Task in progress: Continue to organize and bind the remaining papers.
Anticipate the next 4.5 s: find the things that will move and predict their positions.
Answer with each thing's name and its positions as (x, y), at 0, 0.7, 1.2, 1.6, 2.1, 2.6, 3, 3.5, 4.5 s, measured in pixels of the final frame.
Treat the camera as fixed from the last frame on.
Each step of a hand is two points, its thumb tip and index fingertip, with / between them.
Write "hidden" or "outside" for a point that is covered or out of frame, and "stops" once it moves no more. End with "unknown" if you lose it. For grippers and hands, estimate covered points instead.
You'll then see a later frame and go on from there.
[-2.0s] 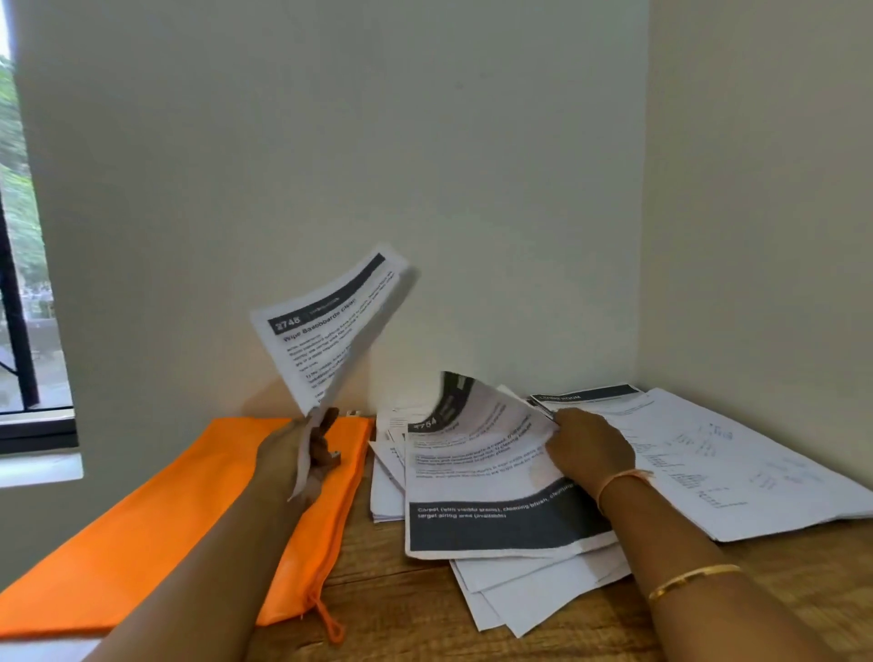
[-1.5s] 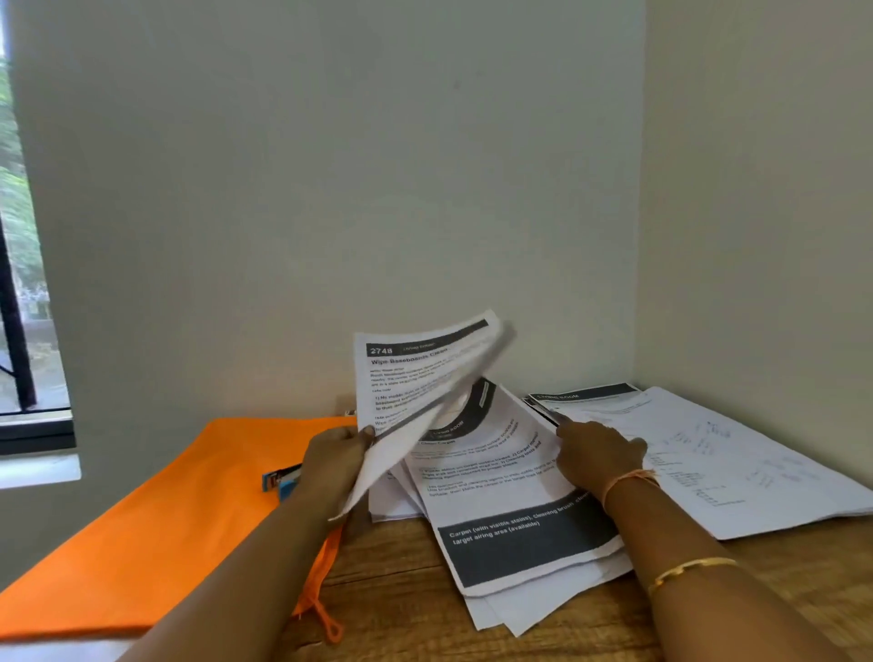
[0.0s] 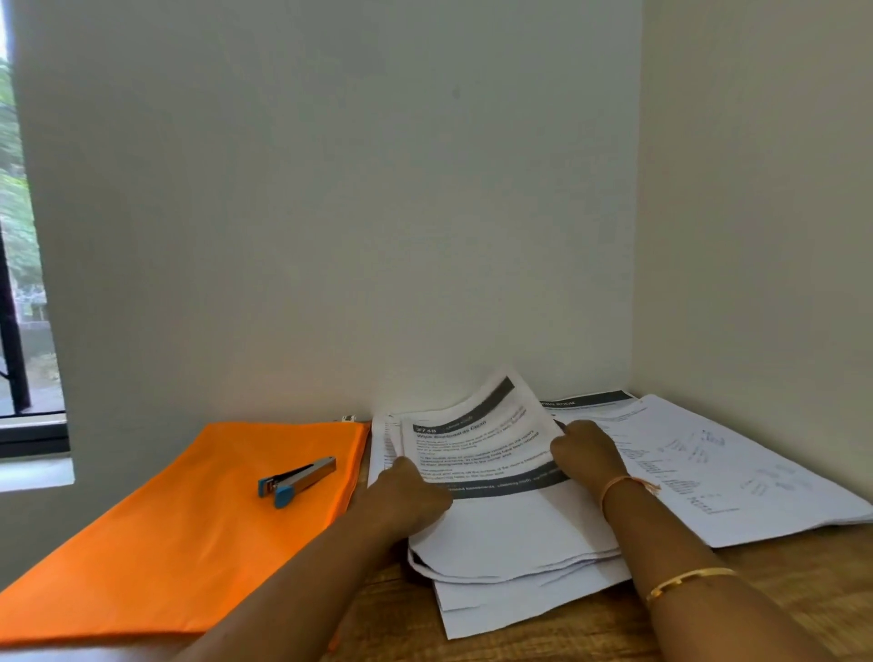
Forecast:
stack of printed papers: (502, 491) (484, 334) (477, 376) (471, 379) (469, 390) (477, 415) (479, 398) (482, 502) (484, 510)
left hand: (454, 481)/(435, 464) (398, 390)/(387, 360) (403, 404)/(390, 362) (402, 392)/(390, 367) (404, 382)/(401, 375) (428, 412)/(426, 401) (428, 410)/(426, 398) (425, 481)/(442, 424) (466, 511)/(465, 491)
right hand: (560, 447)/(554, 448) (563, 348)/(559, 348) (548, 359)/(546, 351) (547, 358)/(546, 348) (537, 364)/(535, 364) (531, 394)/(527, 388) (540, 382)/(536, 378) (534, 449)/(529, 441) (522, 447)/(514, 445)

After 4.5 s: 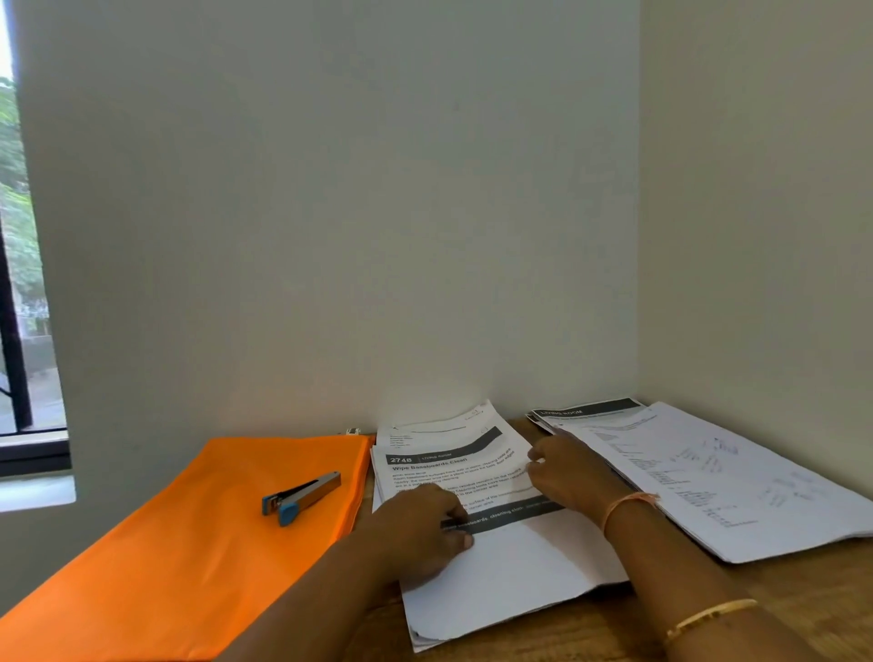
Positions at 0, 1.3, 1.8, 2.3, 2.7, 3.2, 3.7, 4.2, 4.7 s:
stack of printed papers: (494, 525) (494, 552) (498, 546) stops
left hand: (475, 527)/(474, 506) (399, 386)/(421, 470) (436, 428)/(440, 483) (456, 493)/(418, 450) (443, 496)/(440, 472) (434, 491)/(447, 482) (453, 491)/(428, 483) (457, 430)/(454, 492) (448, 417)/(440, 471)
right hand: (531, 459)/(523, 457) (491, 477)/(465, 489) (520, 404)/(473, 446) (533, 415)/(513, 443) (549, 415)/(542, 452) (542, 419)/(527, 444) (566, 441)/(554, 443) (516, 424)/(492, 462) (483, 493)/(466, 493)

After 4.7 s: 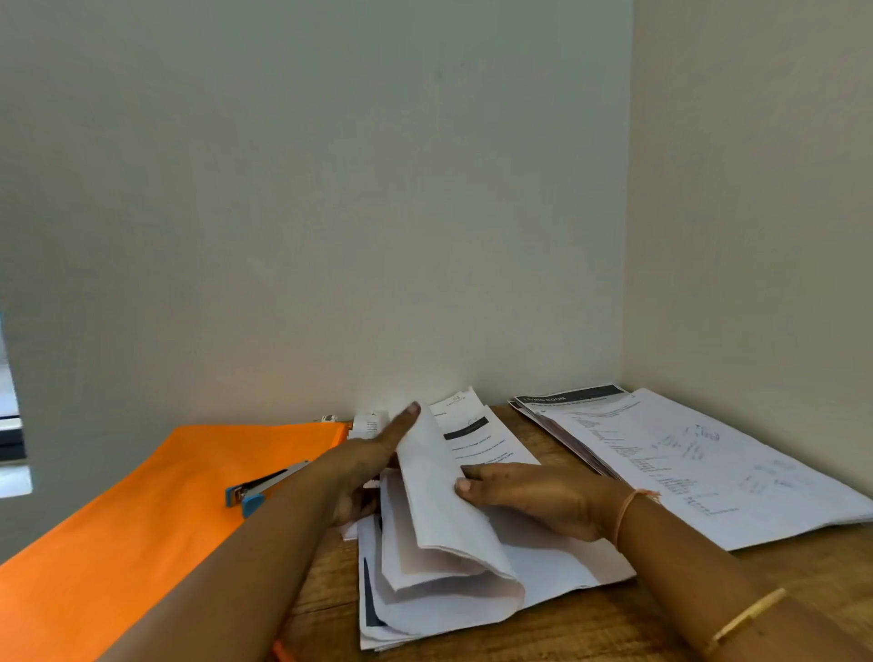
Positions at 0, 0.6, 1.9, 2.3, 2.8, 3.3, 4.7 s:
left hand: (423, 403)/(415, 460) (424, 435)/(420, 458) (405, 472)/(413, 461) (404, 479)/(422, 470) (421, 436)/(403, 455) (435, 455)/(401, 458) (434, 481)/(454, 455)
right hand: (457, 483)/(441, 483) (453, 480)/(452, 454) (540, 454)/(542, 456) (551, 468)/(551, 463) (471, 473)/(452, 473) (530, 438)/(530, 455) (508, 446)/(506, 457)

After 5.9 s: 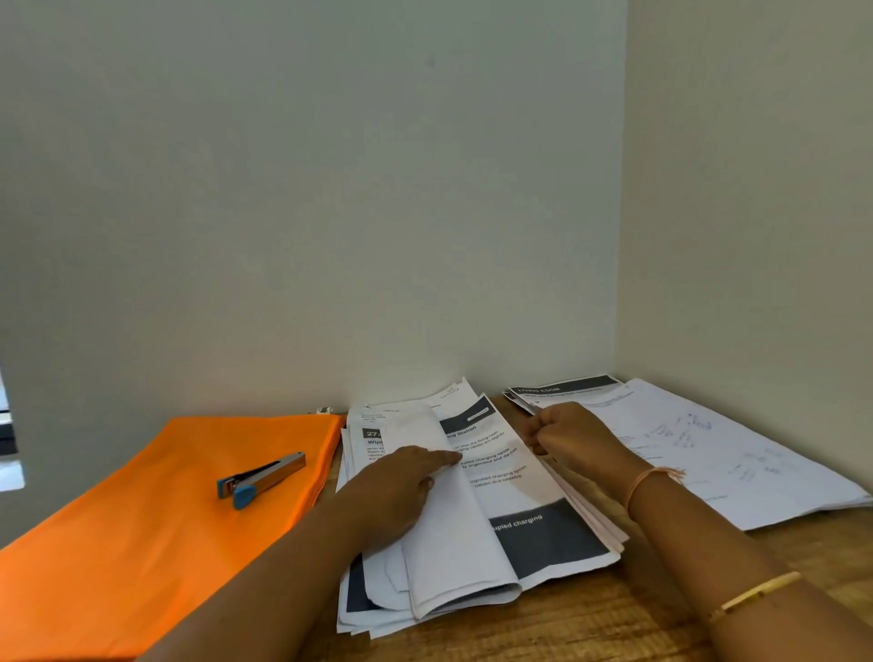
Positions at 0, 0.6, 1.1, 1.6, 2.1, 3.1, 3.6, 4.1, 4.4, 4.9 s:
stack of printed papers: (467, 519) (466, 517) (471, 512) (473, 509) (469, 522) (471, 518) (469, 512) (456, 520) stops
left hand: (433, 471)/(458, 445) (449, 468)/(461, 445) (460, 474)/(460, 445) (469, 480)/(478, 456) (457, 470)/(462, 452) (447, 465)/(455, 439) (439, 475)/(479, 449) (454, 466)/(468, 450) (433, 426)/(451, 456) (452, 444)/(445, 454)
right hand: (540, 440)/(515, 439) (535, 435)/(518, 426) (531, 453)/(530, 461) (528, 441)/(542, 456) (481, 430)/(460, 455) (530, 431)/(508, 427) (544, 425)/(519, 424) (507, 415)/(491, 435) (475, 456)/(461, 439) (474, 462)/(461, 442)

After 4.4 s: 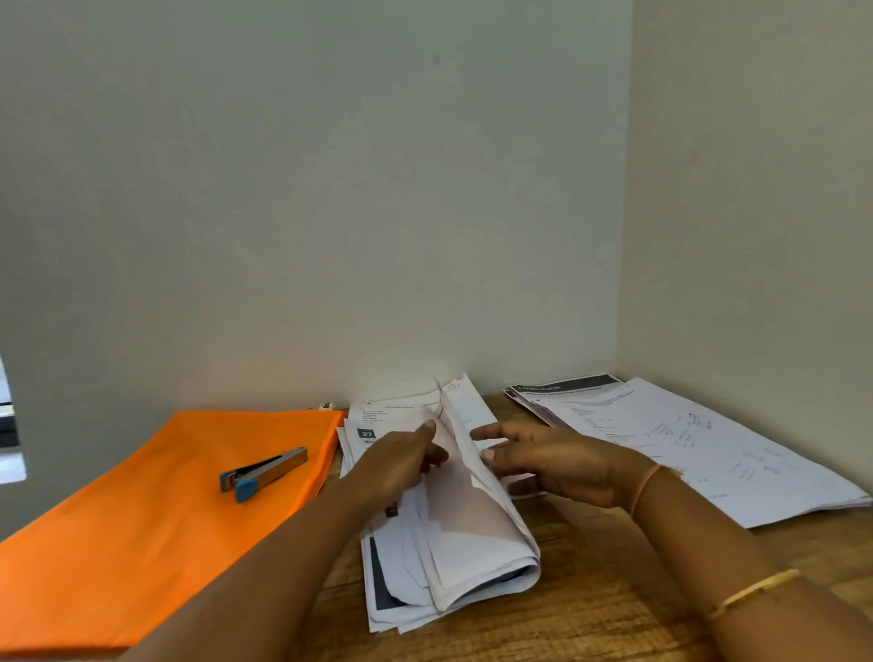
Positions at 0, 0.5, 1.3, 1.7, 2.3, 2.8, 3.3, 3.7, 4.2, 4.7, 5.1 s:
stack of printed papers: (450, 519) (453, 518) (455, 515) (461, 514) (459, 515) (458, 514) (466, 513) (463, 514) (459, 518) (468, 512) (451, 518)
left hand: (436, 422)/(453, 453) (454, 441)/(447, 450) (460, 436)/(454, 440) (463, 418)/(463, 437) (457, 427)/(448, 432) (456, 431)/(453, 440) (455, 438)/(451, 444) (431, 428)/(427, 442) (443, 462)/(443, 439) (447, 463)/(452, 450) (442, 472)/(427, 387)
right hand: (477, 452)/(464, 435) (476, 459)/(463, 439) (486, 412)/(472, 406) (477, 437)/(470, 407) (465, 450)/(455, 421) (466, 444)/(455, 410) (546, 384)/(532, 387) (469, 446)/(455, 440) (462, 474)/(440, 470) (538, 430)/(532, 443) (500, 405)/(480, 416)

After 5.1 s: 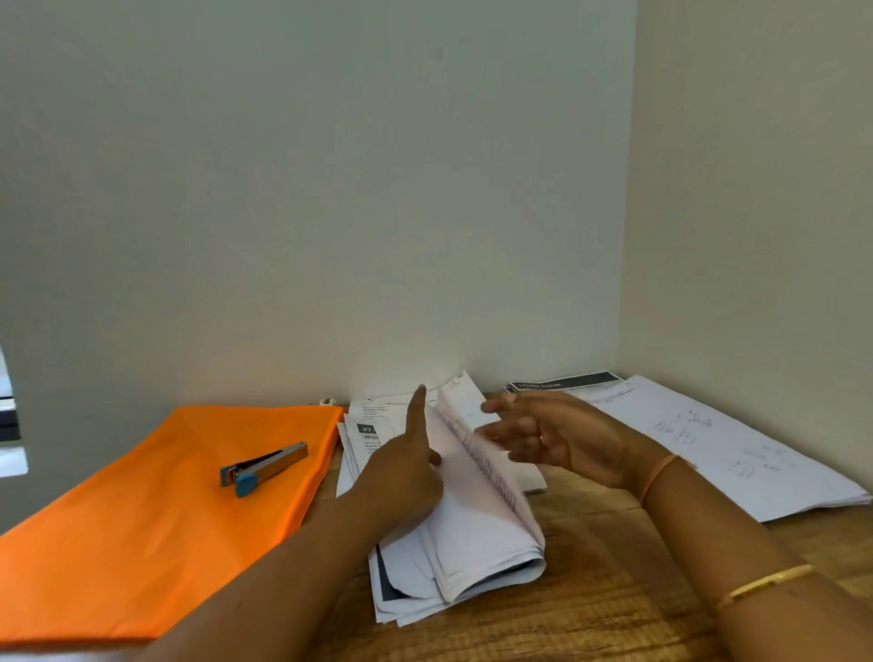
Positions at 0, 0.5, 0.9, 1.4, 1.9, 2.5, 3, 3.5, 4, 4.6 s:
stack of printed papers: (450, 513) (445, 515) (443, 513) (473, 504) (475, 482) (458, 354) (468, 356) (471, 359) (462, 394) (398, 341)
left hand: (441, 468)/(427, 384) (422, 459)/(446, 444) (448, 438)/(384, 402) (479, 409)/(492, 415) (463, 431)/(466, 413) (377, 353)/(374, 339) (398, 346)/(379, 322) (419, 357)/(415, 359) (411, 387)/(413, 389) (368, 361)/(369, 359)
right hand: (500, 401)/(480, 412) (472, 447)/(460, 442) (465, 445)/(449, 447) (513, 407)/(505, 428) (522, 442)/(509, 429) (537, 370)/(527, 355) (533, 354)/(543, 334) (528, 362)/(535, 345) (529, 385)/(518, 371) (490, 388)/(482, 392)

